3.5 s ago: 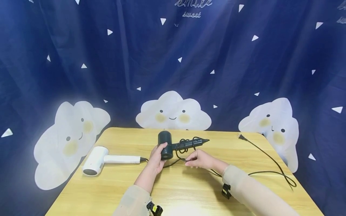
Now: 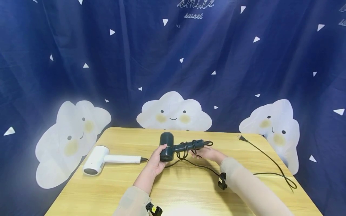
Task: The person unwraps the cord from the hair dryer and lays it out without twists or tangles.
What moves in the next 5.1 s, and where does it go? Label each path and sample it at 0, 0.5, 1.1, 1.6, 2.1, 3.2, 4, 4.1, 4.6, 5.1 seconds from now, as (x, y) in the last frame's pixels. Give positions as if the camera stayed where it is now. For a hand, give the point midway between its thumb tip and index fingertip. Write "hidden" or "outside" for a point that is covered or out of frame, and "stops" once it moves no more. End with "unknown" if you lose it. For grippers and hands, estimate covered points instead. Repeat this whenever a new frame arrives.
right hand: (189, 153) (183, 161) (179, 168) (176, 169) (173, 162) (176, 134) (189, 135) (191, 136) (196, 142) (200, 146)

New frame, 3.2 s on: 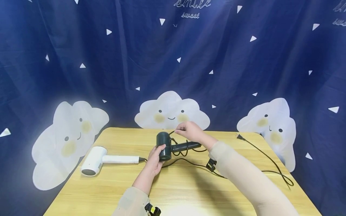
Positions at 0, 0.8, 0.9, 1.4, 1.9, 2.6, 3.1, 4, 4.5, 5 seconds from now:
dark green hair dryer with black cord: (170, 148) (170, 148) (170, 148) (168, 147) (167, 145) (163, 143) stops
left hand: (163, 145) (163, 145) (163, 145) (161, 144) (160, 142) (155, 141) (153, 141) (154, 142) stops
right hand: (174, 133) (187, 134) (189, 135) (194, 141) (198, 145) (204, 149) (207, 145) (206, 118) (202, 107) (202, 113)

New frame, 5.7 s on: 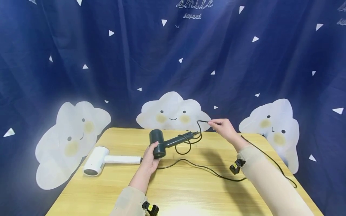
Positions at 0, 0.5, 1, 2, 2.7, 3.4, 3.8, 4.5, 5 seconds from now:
right hand: (208, 123) (211, 130) (215, 136) (230, 134) (241, 114) (244, 80) (244, 69) (239, 84) (235, 99)

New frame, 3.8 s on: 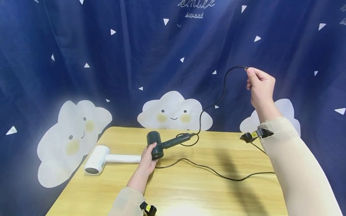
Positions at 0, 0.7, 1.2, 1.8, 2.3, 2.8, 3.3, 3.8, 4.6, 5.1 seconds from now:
dark green hair dryer with black cord: (161, 146) (161, 146) (160, 146) (158, 145) (155, 144) (150, 143) (143, 143) (134, 143) (125, 140) (123, 139)
left hand: (154, 143) (154, 144) (152, 144) (150, 143) (147, 142) (142, 141) (135, 141) (126, 140) (118, 138) (117, 136)
right hand: (246, 68) (241, 84) (237, 98) (238, 109) (239, 118) (241, 128) (245, 135) (251, 141) (258, 147) (260, 149)

